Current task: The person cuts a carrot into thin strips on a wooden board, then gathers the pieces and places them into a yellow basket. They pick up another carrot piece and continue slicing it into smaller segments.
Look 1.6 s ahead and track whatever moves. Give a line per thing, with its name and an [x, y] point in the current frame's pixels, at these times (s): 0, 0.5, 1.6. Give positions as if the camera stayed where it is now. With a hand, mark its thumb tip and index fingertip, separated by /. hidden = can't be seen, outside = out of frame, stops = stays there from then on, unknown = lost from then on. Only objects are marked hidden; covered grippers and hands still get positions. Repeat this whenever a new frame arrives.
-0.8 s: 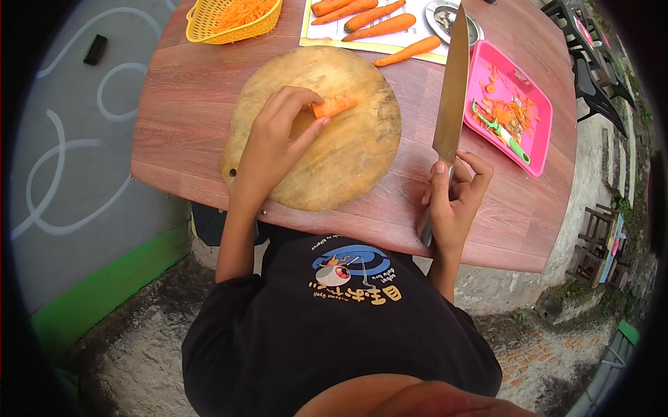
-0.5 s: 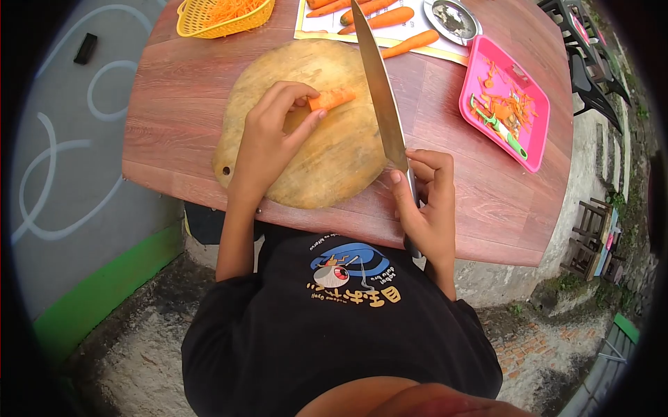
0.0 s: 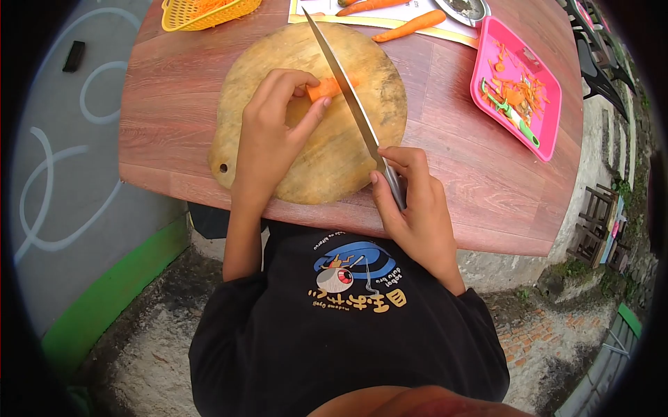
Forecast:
large kitchen knife: [362, 121] [353, 121] [345, 94]
left hand: [324, 101]/[313, 85] [329, 95]/[325, 81] [331, 92]/[327, 82]
right hand: [376, 178]/[383, 152] [365, 194]/[364, 159] [357, 151]/[359, 135]

